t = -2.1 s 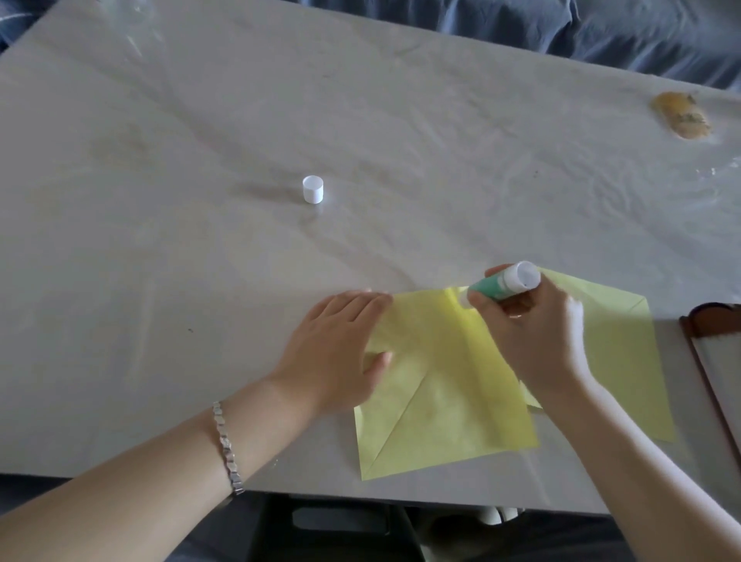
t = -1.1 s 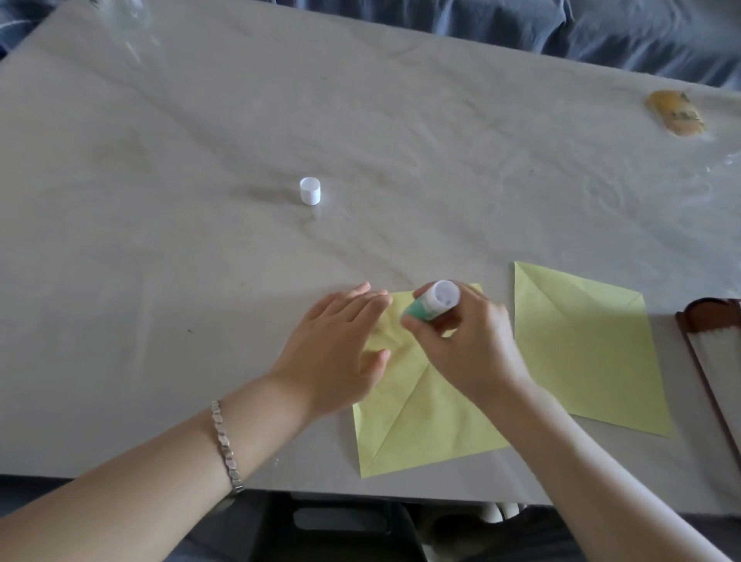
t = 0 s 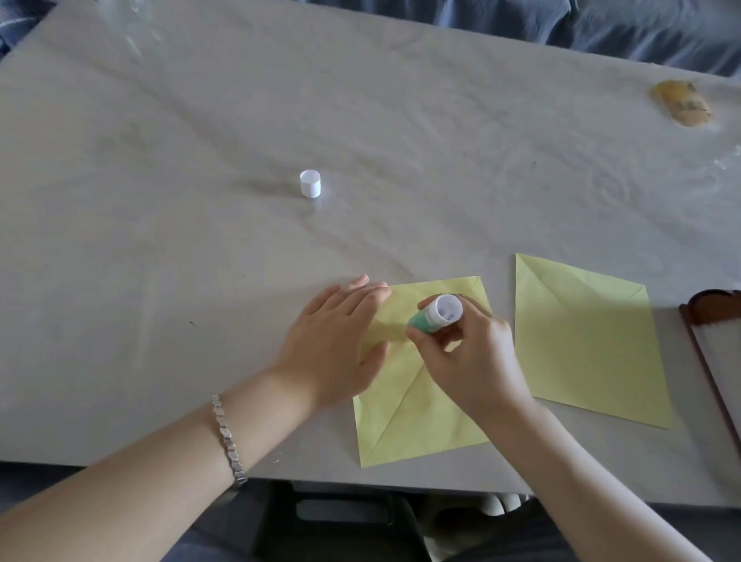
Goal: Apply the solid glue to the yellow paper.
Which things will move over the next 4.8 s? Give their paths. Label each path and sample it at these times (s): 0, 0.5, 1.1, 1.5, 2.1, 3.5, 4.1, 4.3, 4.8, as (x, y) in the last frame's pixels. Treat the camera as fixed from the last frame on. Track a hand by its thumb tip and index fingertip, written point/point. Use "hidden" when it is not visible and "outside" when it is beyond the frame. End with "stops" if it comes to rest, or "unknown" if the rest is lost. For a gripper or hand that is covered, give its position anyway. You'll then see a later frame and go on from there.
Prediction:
green and white glue stick: (434, 316) (527, 302) (448, 329) (451, 308) (462, 340) (493, 285) (547, 290) (535, 281) (471, 328)
yellow square paper: (417, 382) (417, 382) (413, 361) (428, 360) (428, 360) (428, 360) (420, 349) (401, 346) (414, 351)
left hand: (385, 340)/(382, 292) (385, 340)/(384, 294) (390, 317)/(393, 263) (425, 378)/(418, 276) (434, 390)/(417, 260) (434, 392)/(418, 263) (414, 387)/(424, 265) (397, 372)/(410, 275) (436, 381)/(441, 269)
right hand: (410, 330)/(424, 319) (493, 311)/(502, 300) (424, 345)/(429, 328) (425, 323)/(432, 308) (435, 359)/(440, 340) (468, 306)/(476, 292) (506, 306)/(520, 291) (499, 297)/(513, 279) (445, 348)/(454, 330)

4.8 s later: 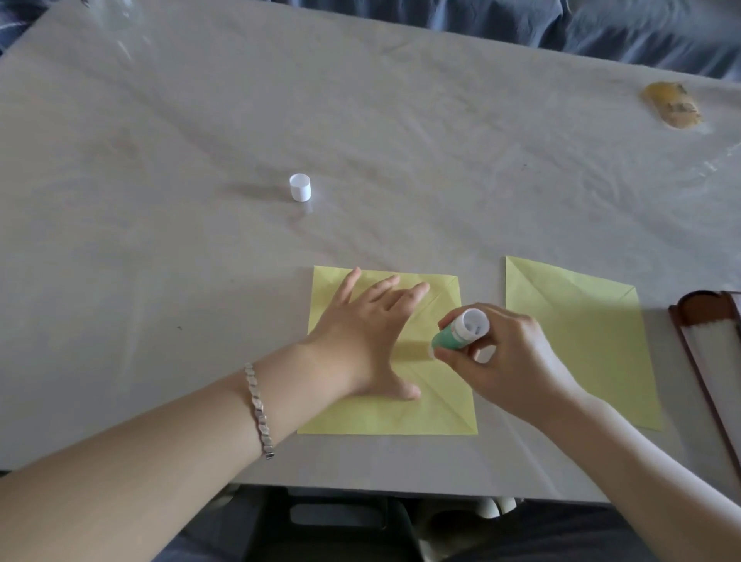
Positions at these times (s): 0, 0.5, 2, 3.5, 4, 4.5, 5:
green and white glue stick: (460, 331) (470, 281) (465, 321) (453, 330) (442, 415) (453, 418) (566, 358)
left hand: (425, 385)/(430, 272) (425, 386)/(428, 267) (426, 387)/(428, 270) (367, 312)/(420, 265) (387, 315)/(421, 268) (401, 375)/(426, 270) (405, 350)/(431, 277)
right hand: (434, 351)/(442, 333) (445, 294)/(451, 278) (440, 336)/(450, 321) (426, 349)/(436, 332) (416, 431)/(418, 409) (424, 430)/(423, 400) (508, 376)/(531, 360)

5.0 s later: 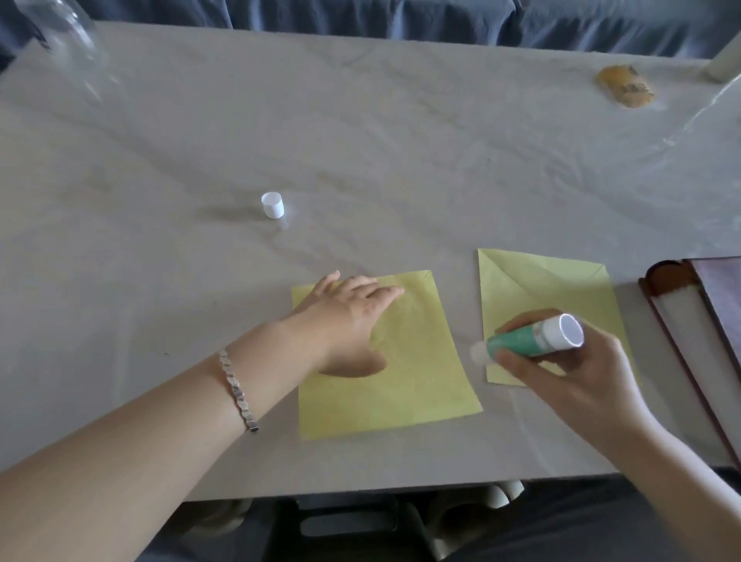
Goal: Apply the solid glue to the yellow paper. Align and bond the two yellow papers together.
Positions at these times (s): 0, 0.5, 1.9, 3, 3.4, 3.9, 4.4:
green and white glue stick: (530, 340) (550, 194) (365, 183) stops
yellow square paper: (391, 350) (393, 344) (393, 344) (393, 344) (326, 379) (335, 358) hidden
yellow square paper: (544, 292) (544, 292) (565, 327) (397, 306) (412, 334) (417, 367) (413, 366)
left hand: (388, 350)/(406, 277) (426, 270)/(426, 243) (374, 195)/(352, 172) (310, 263)/(307, 273) (299, 313)/(314, 288) (309, 322)/(314, 289) (320, 325)/(326, 309)
right hand: (482, 363)/(500, 345) (578, 189)/(543, 191) (507, 274)/(517, 257) (430, 262)/(427, 264) (444, 295)/(440, 301) (449, 330)/(448, 337) (447, 329)/(446, 331)

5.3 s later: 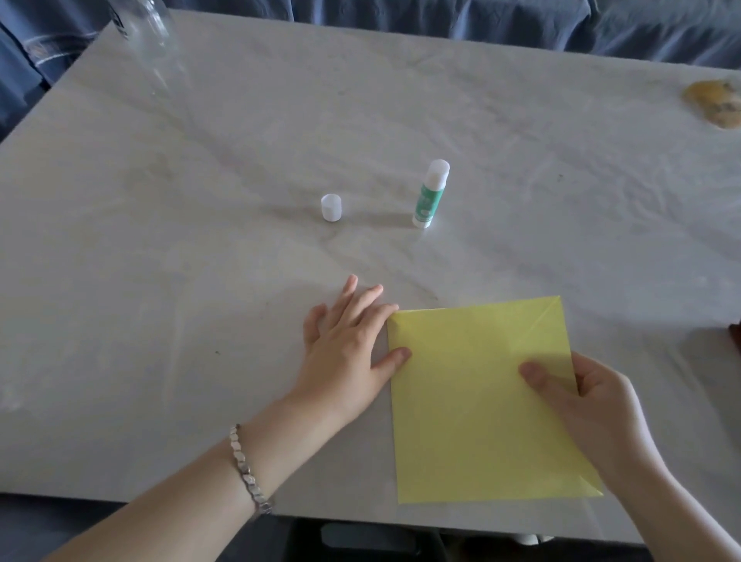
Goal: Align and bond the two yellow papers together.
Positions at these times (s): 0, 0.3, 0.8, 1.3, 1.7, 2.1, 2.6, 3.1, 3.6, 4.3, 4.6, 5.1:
yellow square paper: (486, 401) (485, 396) (488, 392) (487, 396) (487, 395) (501, 394) (503, 388) (513, 389) (551, 373) (573, 372) (569, 374) (574, 371)
left hand: (412, 342)/(399, 299) (409, 336)/(399, 304) (407, 328)/(391, 302) (406, 328)/(389, 302) (408, 346)/(420, 337) (450, 356)/(424, 343) (451, 351)/(450, 326) (464, 333)/(453, 294) (467, 309)/(478, 305) (487, 310)/(504, 298) (485, 312)/(502, 300) (482, 312)/(497, 301)
right hand: (522, 363)/(522, 367) (520, 361)/(522, 366) (521, 360)/(523, 361) (517, 360)/(521, 363) (515, 363)/(519, 366) (534, 353)/(533, 353) (534, 323)/(530, 330) (533, 323)/(531, 329) (545, 315)/(543, 324) (560, 310)/(545, 314) (556, 314)/(557, 310) (559, 306)/(561, 299)

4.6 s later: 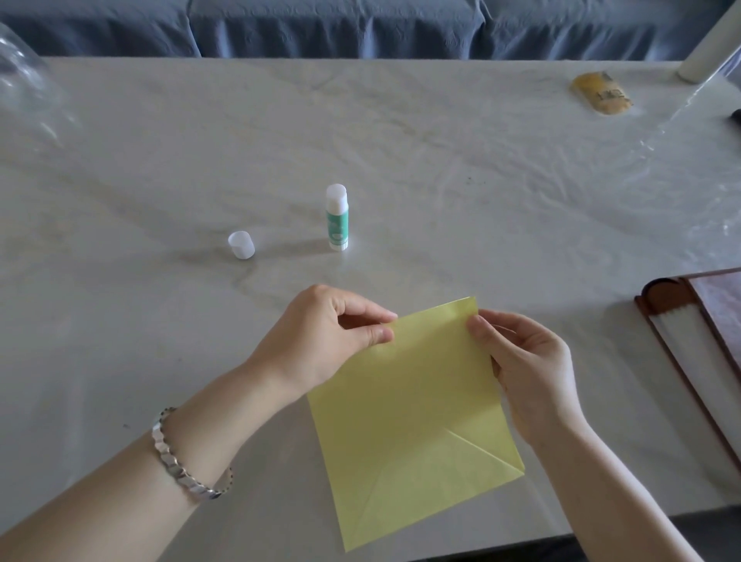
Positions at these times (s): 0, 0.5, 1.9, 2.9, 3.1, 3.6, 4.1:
yellow square paper: (408, 415) (405, 414) (386, 410) (398, 424) (397, 425) (380, 434) (380, 434)
left hand: (397, 331)/(407, 318) (394, 331)/(402, 320) (382, 318)/(387, 313) (376, 331)/(374, 325) (376, 330)/(373, 326) (374, 329)/(372, 326) (361, 344)/(376, 316)
right hand: (467, 319)/(467, 315) (467, 312)/(466, 305) (451, 319)/(449, 323) (451, 321)/(453, 322) (452, 314)/(451, 318) (379, 391)/(377, 354) (419, 373)/(426, 337)

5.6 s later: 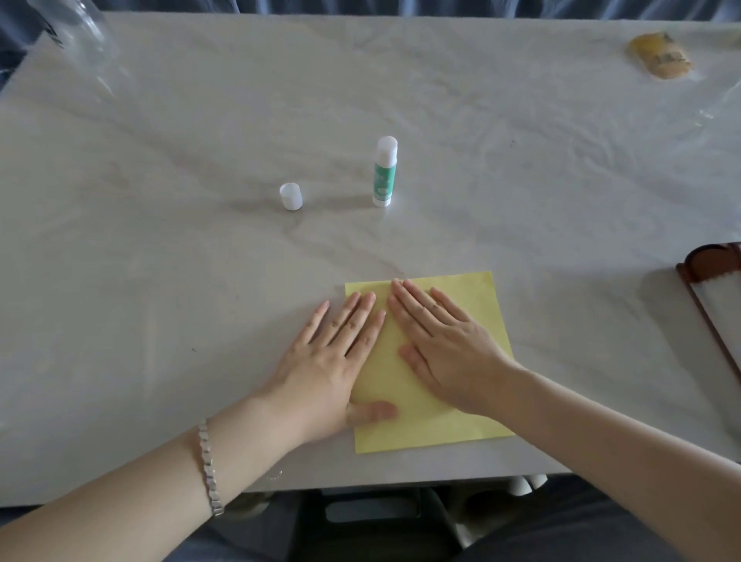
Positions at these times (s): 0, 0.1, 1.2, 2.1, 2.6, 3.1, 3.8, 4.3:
yellow square paper: (405, 377) (405, 377) (405, 377) (405, 377) (424, 370) (470, 335) (423, 333) (438, 343)
left hand: (403, 389)/(366, 319) (406, 408)/(373, 314) (413, 451)/(386, 299) (402, 327)/(373, 289) (436, 315)/(421, 250) (461, 259)/(472, 244) (380, 231)/(393, 232) (356, 242)/(345, 226)
right hand: (397, 330)/(397, 296) (395, 342)/(395, 303) (538, 460)/(511, 402) (512, 337)/(500, 314) (480, 311)/(479, 297) (489, 292)/(497, 274) (493, 302)/(495, 311) (499, 284)/(499, 287)

